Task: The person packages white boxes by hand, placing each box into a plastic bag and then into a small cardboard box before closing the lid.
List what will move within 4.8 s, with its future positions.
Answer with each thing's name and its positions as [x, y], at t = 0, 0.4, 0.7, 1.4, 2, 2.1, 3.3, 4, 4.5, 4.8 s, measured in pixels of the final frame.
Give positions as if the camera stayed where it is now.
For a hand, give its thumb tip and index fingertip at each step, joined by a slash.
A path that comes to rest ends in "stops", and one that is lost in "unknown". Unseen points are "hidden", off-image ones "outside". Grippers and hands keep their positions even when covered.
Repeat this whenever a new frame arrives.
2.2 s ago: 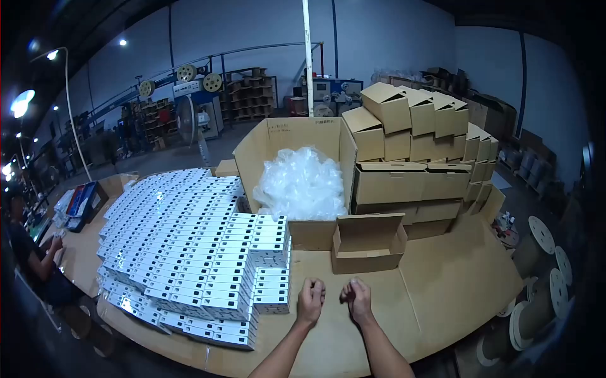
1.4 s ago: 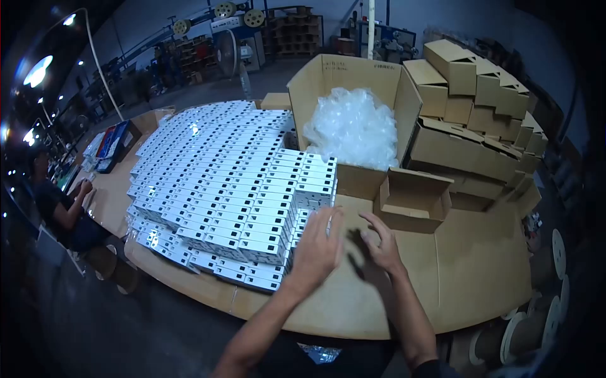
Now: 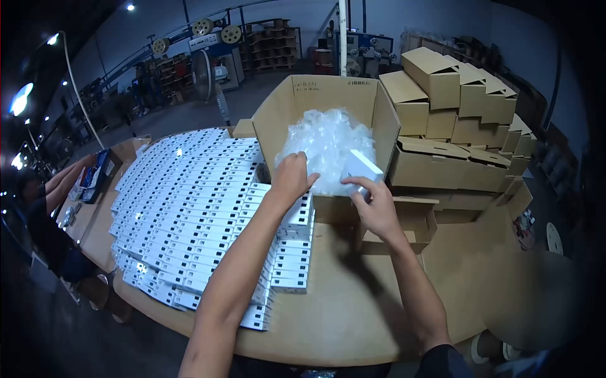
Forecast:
white box with red logo: [364, 172] [339, 124] [353, 120] [361, 302] [355, 318] [355, 318] [372, 307] [350, 319] [324, 319] [323, 316]
clear plastic bag: hidden [317, 130] [324, 128] [335, 321] [337, 344] [339, 346] [324, 337] [318, 335] [322, 338] [319, 332]
left hand: [311, 168]/[302, 162] [306, 124]/[305, 124] [311, 111]/[306, 124] [319, 315]/[322, 310] [342, 336]/[341, 330] [342, 335]/[338, 330] [329, 349]/[308, 321] [325, 344]/[299, 314] [327, 345]/[302, 315] [318, 340]/[306, 318]
right hand: [352, 195]/[347, 184] [322, 143]/[331, 132] [341, 124]/[337, 136] [349, 325]/[347, 320] [341, 342]/[346, 339] [341, 343]/[346, 339] [371, 327]/[382, 302] [356, 333]/[353, 322] [334, 333]/[322, 325] [338, 321]/[323, 307]

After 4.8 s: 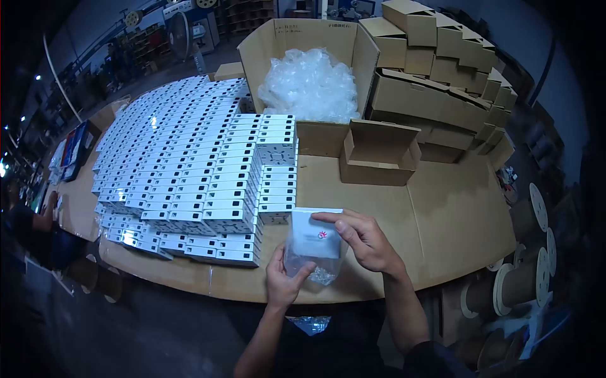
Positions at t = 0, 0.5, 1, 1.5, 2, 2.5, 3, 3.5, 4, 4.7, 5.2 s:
white box with red logo: [316, 233] [310, 238] [318, 246] [344, 243] [365, 223] [362, 221] [411, 148] [407, 159] stops
white box with red logo: [276, 148] [276, 148] [276, 148] [276, 148] [276, 148] [276, 148] [276, 148] [276, 148] [276, 148] [276, 144] [333, 136]
clear plastic bag: [313, 256] [308, 251] [317, 241] [340, 239] [363, 217] [358, 220] [410, 144] [405, 157] stops
left hand: [313, 264]/[298, 241] [286, 247]/[294, 239] [287, 246]/[302, 240] [334, 235]/[337, 227] [355, 205]/[363, 210] [361, 221]/[361, 209] [361, 196]/[360, 164] [356, 196]/[354, 163] [350, 196]/[348, 162] [283, 166]/[282, 147] [325, 152]/[328, 136]
right hand: [335, 226]/[317, 216] [336, 244]/[336, 236] [348, 241]/[348, 224] [356, 244]/[358, 228] [383, 231]/[384, 213] [386, 222]/[384, 207] [419, 158]/[423, 153] [410, 163]/[413, 161] [411, 165]/[420, 150] [312, 155]/[300, 119] [339, 140]/[329, 140]

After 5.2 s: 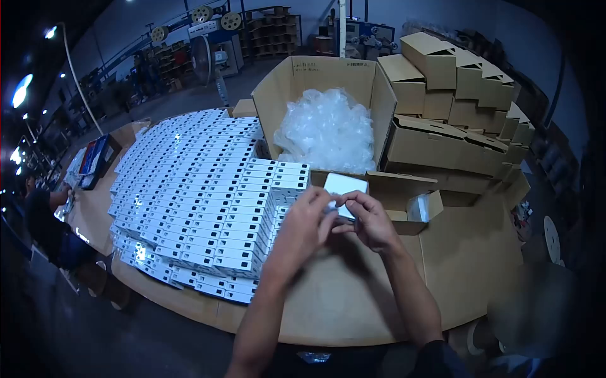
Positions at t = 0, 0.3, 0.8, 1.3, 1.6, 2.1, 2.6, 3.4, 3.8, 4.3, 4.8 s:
white box with red logo: [345, 194] [360, 133] [318, 101] [343, 84] [370, 179] [347, 284] [348, 288] [361, 282] [365, 277] [362, 276] [355, 287]
clear plastic bag: hidden hidden [303, 107] [305, 74] [328, 213] [325, 305] [333, 313] [339, 304] [341, 303] [341, 300] [322, 290]
left hand: [333, 216]/[337, 200] [293, 117]/[289, 108] [296, 98]/[296, 93] [297, 78]/[293, 68] [321, 238]/[314, 214] [318, 289]/[321, 285] [333, 302]/[332, 290] [331, 300]/[323, 284] [341, 304]/[334, 283] [340, 306]/[334, 295] [296, 266]/[289, 258]
right hand: [349, 200]/[339, 199] [352, 157]/[345, 144] [310, 123]/[312, 114] [323, 90]/[327, 92] [352, 206]/[349, 203] [337, 308]/[339, 299] [335, 312]/[341, 305] [350, 307]/[354, 299] [359, 301]/[357, 295] [355, 302]/[355, 294] [346, 304]/[345, 306]

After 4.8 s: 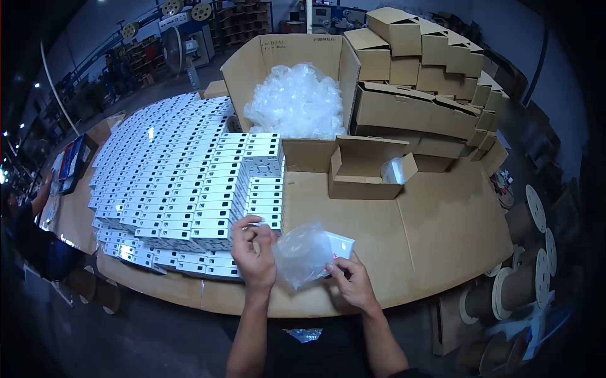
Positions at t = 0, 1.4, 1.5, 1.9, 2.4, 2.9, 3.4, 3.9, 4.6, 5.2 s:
white box with red logo: [336, 251] [332, 237] [323, 241] [300, 239] [308, 237] [304, 237] [308, 252] [314, 259] [309, 260] [318, 256]
clear plastic bag: [302, 254] [309, 274] [301, 271] [301, 266] [308, 268] [305, 264] [307, 248] [311, 256] [307, 261] [315, 259]
left hand: [270, 226]/[264, 219] [312, 283]/[303, 266] [310, 280]/[300, 263] [308, 275]/[296, 252] [282, 258]/[295, 258] [280, 252]/[289, 239] [284, 250]/[289, 231] [299, 252]/[302, 244] [281, 247]/[288, 245] [313, 261]/[314, 250]
right hand: [328, 267]/[327, 269] [351, 251]/[348, 243] [348, 250]/[337, 246] [329, 249]/[308, 234] [331, 236]/[314, 224] [327, 249]/[329, 243] [338, 243]/[336, 241] [340, 241]/[342, 238] [322, 266]/[318, 252] [337, 266]/[336, 252]

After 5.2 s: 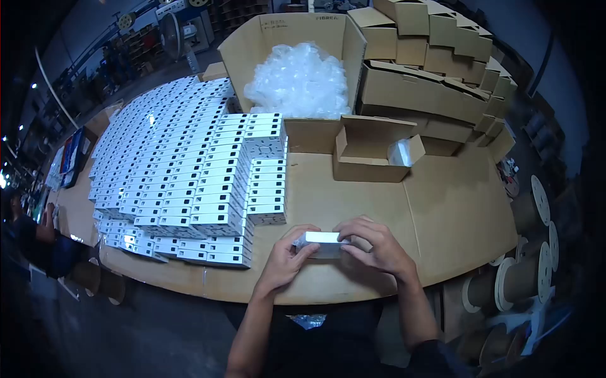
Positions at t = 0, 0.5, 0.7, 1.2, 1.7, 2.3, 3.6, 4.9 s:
white box with red logo: [323, 242] [392, 162] [406, 143] [396, 150] stops
white box with red logo: [262, 143] [262, 143] [262, 143] [262, 143] [262, 143] [263, 138] [336, 47] [357, 206]
clear plastic bag: [320, 245] [390, 159] [404, 139] [395, 148] [388, 152] stops
clear plastic bag: hidden hidden hidden hidden hidden hidden [306, 50] [315, 208]
left hand: [317, 247]/[318, 234] [351, 198]/[342, 165] [352, 193]/[345, 158] [350, 197]/[344, 159] [326, 173]/[319, 169] [272, 159]/[266, 138] [307, 57]/[299, 49] [280, 213]/[292, 199]
right hand: [343, 252]/[342, 237] [407, 176]/[413, 169] [416, 153]/[422, 153] [400, 157]/[403, 152] [387, 153]/[386, 140] [300, 142]/[286, 118] [333, 60]/[324, 48] [342, 226]/[338, 227]

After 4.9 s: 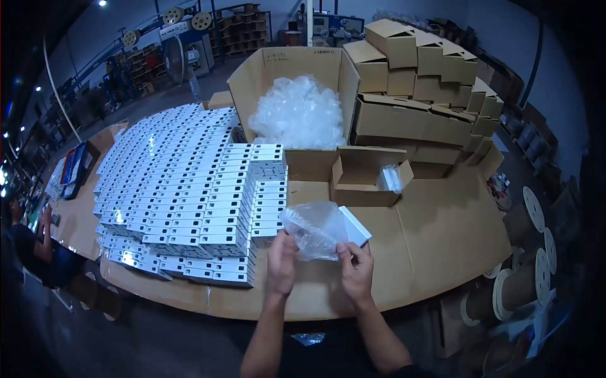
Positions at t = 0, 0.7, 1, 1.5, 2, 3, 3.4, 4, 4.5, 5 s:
white box with red logo: [352, 228] [339, 253] [339, 256] [329, 272] [356, 251] [314, 246] [308, 254] [309, 252] [311, 260] [315, 261]
clear plastic bag: [314, 230] [308, 269] [320, 276] [307, 282] [314, 270] [309, 274] [306, 278] [309, 275] [309, 257] [311, 257]
left hand: [284, 234]/[294, 223] [298, 264]/[285, 252] [314, 263]/[312, 256] [296, 254]/[291, 247] [319, 282]/[309, 264] [316, 283]/[305, 264] [297, 274]/[302, 264] [286, 261]/[300, 257] [282, 257]/[291, 236] [305, 257]/[309, 250]
right hand: [339, 245]/[335, 247] [330, 269]/[329, 270] [329, 274]/[328, 273] [322, 289]/[326, 286] [350, 268]/[347, 261] [328, 251]/[317, 238] [322, 253]/[312, 242] [330, 251]/[331, 246] [333, 255]/[334, 244] [320, 260]/[317, 255]

